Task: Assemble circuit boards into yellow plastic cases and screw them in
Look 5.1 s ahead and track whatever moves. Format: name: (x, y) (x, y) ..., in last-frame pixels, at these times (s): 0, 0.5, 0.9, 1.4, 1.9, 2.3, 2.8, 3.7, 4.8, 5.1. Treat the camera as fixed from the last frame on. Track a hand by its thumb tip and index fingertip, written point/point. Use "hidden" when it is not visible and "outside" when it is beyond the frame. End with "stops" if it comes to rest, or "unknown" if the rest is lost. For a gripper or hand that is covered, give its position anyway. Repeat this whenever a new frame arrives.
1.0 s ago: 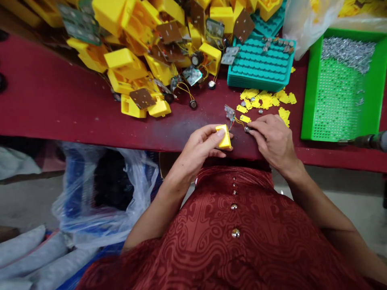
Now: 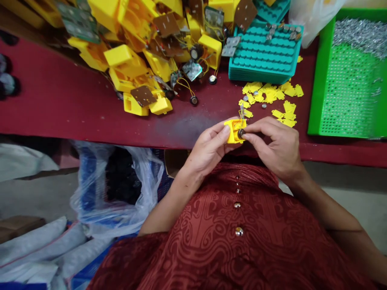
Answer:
yellow plastic case: (235, 130) (237, 130) (235, 129) (231, 121) (239, 136) (227, 128) (225, 125) (241, 135) stops
circuit board with wired buzzer: (242, 111) (244, 109) (245, 112) (243, 100) (261, 122) (258, 124) (232, 132) (243, 138) stops
left hand: (236, 125)/(240, 120) (241, 126)/(244, 117) (250, 132)/(243, 119) (250, 125)/(236, 111) (248, 143)/(249, 128) (232, 135)/(236, 119) (226, 126)/(235, 116) (239, 142)/(248, 120) (253, 138)/(250, 124) (250, 135)/(249, 125)
right hand: (243, 133)/(240, 134) (244, 133)/(240, 134) (247, 135)/(240, 140) (264, 124)/(260, 112) (282, 97)/(258, 126) (256, 122)/(261, 121) (238, 138)/(236, 138) (250, 136)/(246, 139) (253, 130)/(245, 129) (250, 133)/(249, 137)

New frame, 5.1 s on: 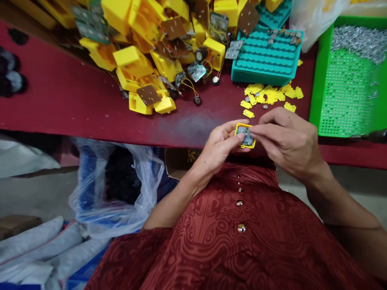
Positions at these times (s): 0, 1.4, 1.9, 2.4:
yellow plastic case: (245, 135) (244, 128) (267, 128) (269, 130)
circuit board with wired buzzer: (245, 135) (245, 129) (267, 128) (270, 130)
gray electric screwdriver: (379, 135) (379, 135) hidden outside
left hand: (251, 134)/(251, 124) (253, 126)/(247, 112) (278, 126)/(267, 115) (282, 127)/(269, 117)

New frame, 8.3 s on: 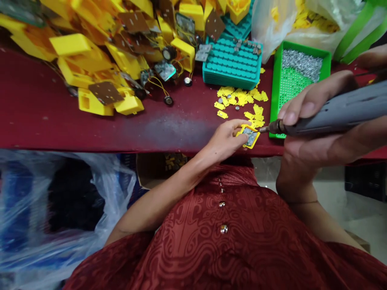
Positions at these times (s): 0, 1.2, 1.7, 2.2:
yellow plastic case: (249, 136) (302, 141) (306, 142) (300, 142)
circuit board with wired buzzer: (249, 137) (303, 141) (307, 142) (300, 142)
left hand: (250, 137)/(256, 126) (322, 144)/(314, 135) (322, 149)/(320, 138) (318, 144)/(312, 132)

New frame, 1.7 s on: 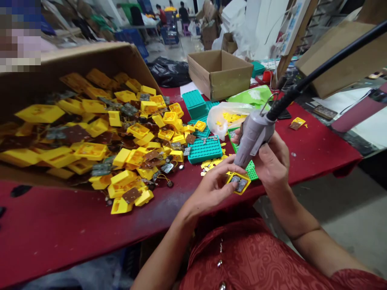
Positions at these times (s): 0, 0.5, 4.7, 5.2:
yellow plastic case: (239, 183) (232, 185) hidden (206, 188)
circuit board with wired buzzer: (239, 183) (232, 185) hidden (204, 189)
gray electric screwdriver: (253, 137) (257, 154) hidden (260, 150)
left hand: (244, 184)/(248, 177) (235, 184)/(239, 177) unknown
right hand: (259, 147)/(247, 129) (247, 173)/(228, 150) unknown

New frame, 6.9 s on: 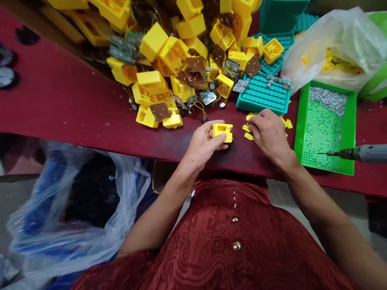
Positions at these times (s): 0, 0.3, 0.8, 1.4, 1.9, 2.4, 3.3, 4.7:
yellow plastic case: (223, 133) (224, 131) (231, 133) (238, 135) (229, 133) (230, 135) (240, 136) (249, 138)
silver button battery: hidden hidden (235, 132) (230, 130) (225, 129) (226, 130) (238, 133) (245, 135)
left hand: (230, 134)/(225, 124) (227, 134)/(226, 123) (234, 139)/(232, 124) (241, 141)/(242, 125) (233, 130)/(232, 123) (231, 132)/(232, 125) (242, 137)/(241, 126) (255, 140)/(249, 127)
right hand: (250, 123)/(247, 126) (250, 123)/(249, 125) (238, 131)/(234, 132) (243, 134)/(243, 130) (280, 117)/(277, 118) (255, 122)/(253, 127) (244, 132)/(243, 135) (250, 144)/(244, 143)

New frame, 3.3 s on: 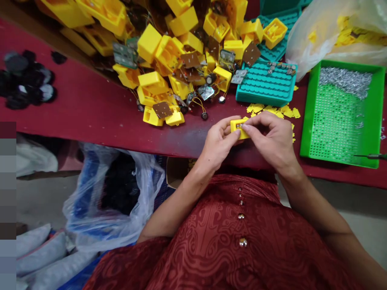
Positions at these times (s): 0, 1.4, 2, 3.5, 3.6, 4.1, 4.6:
yellow plastic case: (240, 129) (247, 130) (251, 131) (252, 133) (253, 134) (243, 132) (235, 129)
silver button battery: (237, 126) (242, 127) (247, 127) (247, 129) (248, 129) (239, 127) (231, 124)
left hand: (242, 131)/(241, 119) (252, 132)/(247, 119) (257, 132)/(250, 120) (255, 130)/(252, 123) (256, 132)/(254, 126) (248, 129)/(247, 123) (238, 125)/(235, 118)
right hand: (242, 125)/(242, 128) (245, 136)/(244, 137) (248, 137)/(248, 133) (265, 127)/(265, 122) (268, 128)/(265, 127) (269, 119)/(265, 122) (263, 124)/(264, 121)

